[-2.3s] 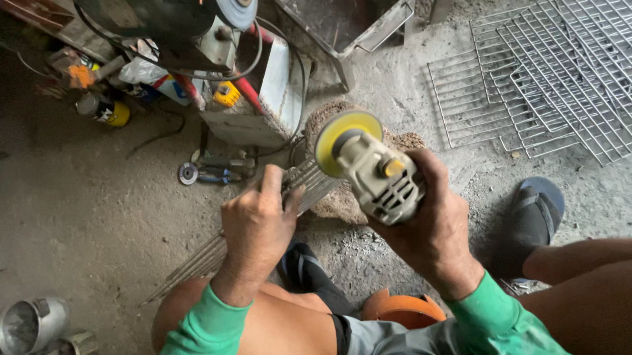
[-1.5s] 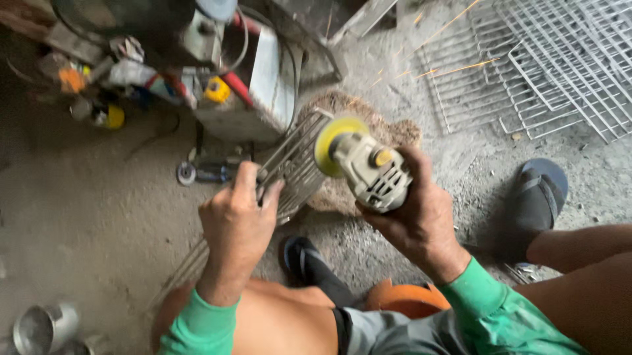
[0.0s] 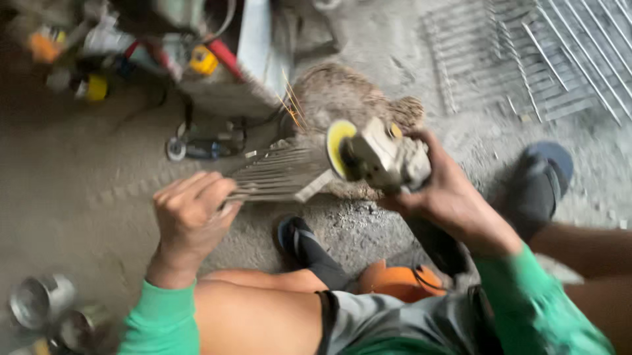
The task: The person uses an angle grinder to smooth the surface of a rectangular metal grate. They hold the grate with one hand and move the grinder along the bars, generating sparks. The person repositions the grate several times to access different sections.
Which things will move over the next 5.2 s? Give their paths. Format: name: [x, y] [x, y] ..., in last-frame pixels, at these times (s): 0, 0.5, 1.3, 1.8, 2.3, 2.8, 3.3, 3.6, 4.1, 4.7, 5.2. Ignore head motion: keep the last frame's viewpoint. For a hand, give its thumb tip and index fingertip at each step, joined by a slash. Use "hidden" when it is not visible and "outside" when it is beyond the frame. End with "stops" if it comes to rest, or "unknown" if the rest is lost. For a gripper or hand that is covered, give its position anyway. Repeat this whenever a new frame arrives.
angle grinder with yellow disc: [387, 163] [383, 243] [367, 239] [374, 273] [373, 270] [369, 237] [359, 199] [329, 171] [327, 163] [505, 71] [438, 139]
rectangular metal wire grate: [237, 180] [206, 165] [215, 173] [217, 169] [214, 165] [222, 171] [226, 173] [228, 177] [229, 174] [247, 171] [254, 143]
left hand: [239, 202]/[229, 196] [255, 224]/[254, 219] [266, 227]/[260, 232] [266, 221]/[253, 235] [282, 268]/[254, 242] [287, 250]/[265, 243] [294, 264]/[260, 258] [292, 270]/[267, 259] [288, 269]/[273, 254] [183, 133]/[171, 136] [183, 135]/[176, 136]
right hand: [383, 202]/[396, 141] [392, 282]/[379, 213] [381, 270]/[367, 218] [393, 311]/[373, 234] [406, 294]/[383, 230] [387, 273]/[372, 219] [370, 232]/[370, 180] [338, 204]/[342, 157] [335, 199]/[342, 150] [477, 129]/[530, 88] [478, 116]/[437, 108]

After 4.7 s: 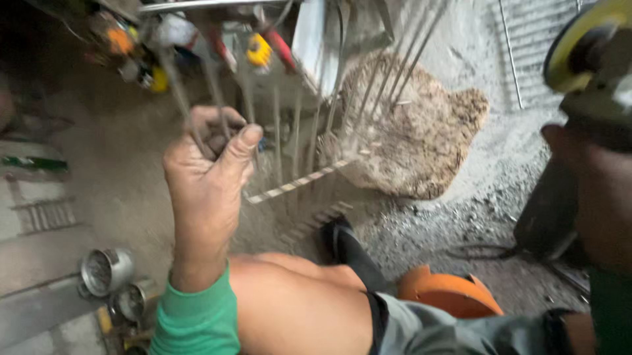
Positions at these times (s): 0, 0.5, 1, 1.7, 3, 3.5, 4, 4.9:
angle grinder with yellow disc: [604, 84] [510, 153] [413, 196] [410, 184] [481, 197] [507, 167] [547, 135] [515, 163]
rectangular metal wire grate: [311, 170] [322, 142] [349, 143] [345, 168] [352, 166] [339, 176] [338, 181] [273, 176]
left hand: [256, 127]/[244, 129] [257, 129]/[249, 130] [296, 155]/[290, 157] [304, 156]/[297, 155] [322, 176]/[306, 151] [307, 185]/[301, 173] [304, 181]/[285, 189] [288, 205]/[276, 204]
right hand: [561, 145]/outside [566, 132]/[511, 119] [425, 223]/[459, 172] [440, 220]/[450, 152] [467, 226]/[537, 159] [446, 209]/[551, 134] [486, 175]/[572, 98] [479, 205]/[540, 135]

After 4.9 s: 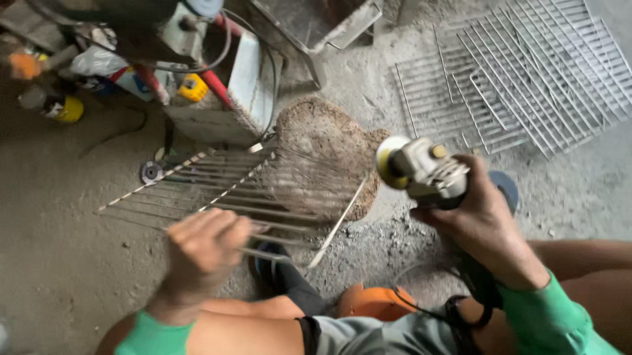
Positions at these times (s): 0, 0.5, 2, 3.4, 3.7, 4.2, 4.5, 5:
angle grinder with yellow disc: [433, 175] [495, 153] [450, 170] [435, 187] [412, 182] [406, 170] [407, 161] [390, 166]
rectangular metal wire grate: [242, 192] [291, 167] [290, 179] [297, 173] [293, 173] [304, 169] [307, 167] [303, 185]
left hand: [255, 220]/[246, 217] [344, 210]/[352, 189] [267, 193]/[262, 174] [295, 176]/[285, 171] [293, 176]/[284, 173] [298, 173]/[284, 168] [301, 171]/[289, 162] [296, 179]/[281, 174]
right hand: [413, 208]/[446, 154] [458, 187]/[513, 144] [430, 200]/[456, 157] [418, 219]/[442, 171] [404, 216]/[420, 168] [389, 197]/[415, 161] [389, 196]/[423, 154] [371, 191]/[407, 150]

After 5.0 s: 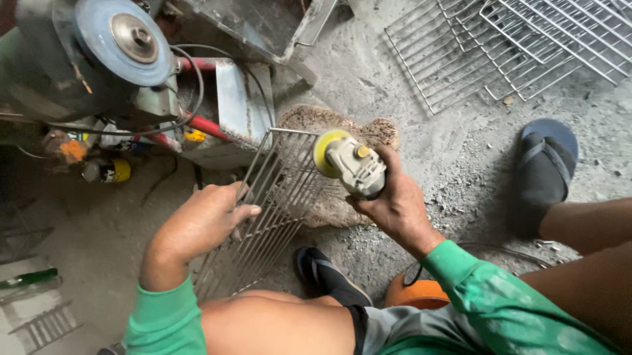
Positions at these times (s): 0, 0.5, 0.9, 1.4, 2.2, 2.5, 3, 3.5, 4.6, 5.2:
angle grinder with yellow disc: [357, 168] [354, 169] [373, 156] [332, 183] [395, 158] [403, 178] [412, 181] [432, 195] [421, 192] [390, 208]
rectangular metal wire grate: [269, 215] [272, 214] [274, 217] [273, 213] [264, 219] [239, 229] [236, 237] [229, 243] [240, 242] [231, 238]
left hand: [258, 213]/[245, 211] [263, 206]/[251, 201] [256, 210]/[242, 208] [262, 211]/[253, 199] [264, 218]/[272, 201] [260, 216]/[268, 208] [261, 223]/[267, 215] [263, 225]/[265, 219] [280, 288]/[282, 229] [241, 255]/[254, 233]
right hand: [344, 199]/[372, 145] [342, 198]/[367, 143] [355, 182]/[386, 136] [336, 210]/[354, 151] [383, 204]/[407, 138] [396, 230]/[416, 152] [405, 219]/[428, 156] [438, 167]/[426, 161] [418, 232]/[418, 168] [396, 258]/[387, 184]

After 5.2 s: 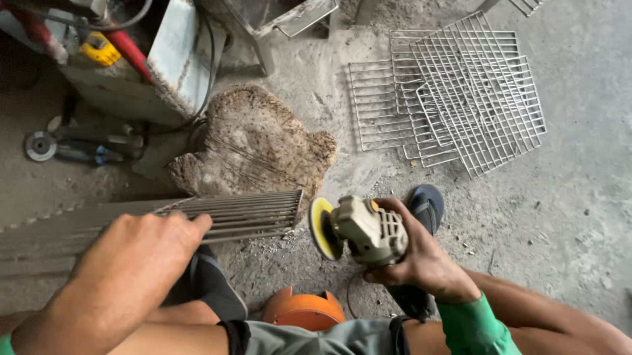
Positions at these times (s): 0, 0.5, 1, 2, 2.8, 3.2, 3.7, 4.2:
angle grinder with yellow disc: [369, 232] [361, 243] [346, 234] [327, 260] [329, 248] [312, 235] [338, 218] [325, 226]
rectangular metal wire grate: [163, 222] [155, 232] [161, 217] [157, 215] [165, 209] [165, 210] [165, 210] [173, 203]
left hand: [173, 247]/[196, 223] [179, 253]/[192, 238] [190, 267]/[203, 246] [206, 278]/[202, 259] [192, 280]/[195, 264] [192, 279]/[196, 267] [194, 279]/[202, 256] [193, 280]/[204, 260]
right hand: [370, 281]/[366, 208] [363, 286]/[360, 216] [358, 277]/[345, 216] [345, 297]/[324, 223] [337, 281]/[329, 217] [330, 266]/[322, 211] [345, 251]/[347, 201] [338, 255]/[337, 213]

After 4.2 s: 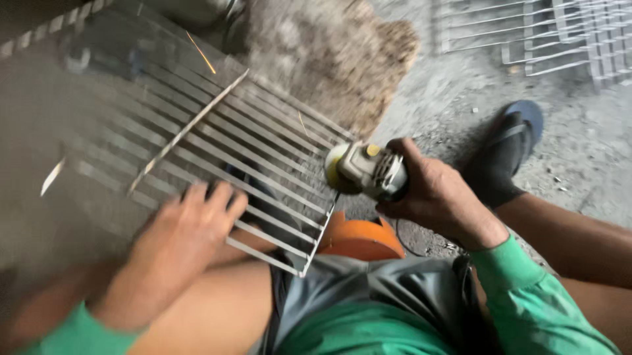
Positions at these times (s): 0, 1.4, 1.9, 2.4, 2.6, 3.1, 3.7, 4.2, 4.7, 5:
angle grinder with yellow disc: [371, 170] [406, 181] [445, 161] [583, 121] [512, 127] [446, 116] [380, 147] [364, 157] [355, 158] [430, 100]
rectangular metal wire grate: [190, 130] [207, 149] [243, 162] [309, 54] [328, 54] [348, 100] [372, 122] [379, 116] [380, 108] [376, 107]
left hand: [218, 220]/[229, 199] [245, 234]/[250, 209] [276, 243]/[288, 213] [401, 101]/[415, 78] [266, 53]/[198, 9] [322, 175]/[277, 167] [366, 196]/[363, 189] [374, 191]/[370, 192] [370, 187]/[367, 186] [377, 186]/[369, 188]
right hand: [383, 206]/[388, 156] [403, 226]/[418, 159] [428, 212]/[465, 145] [479, 133]/[523, 83] [493, 145]/[515, 110] [425, 156]/[476, 111] [389, 176]/[414, 120] [378, 181]/[395, 138] [367, 193]/[386, 135] [408, 134]/[446, 85]

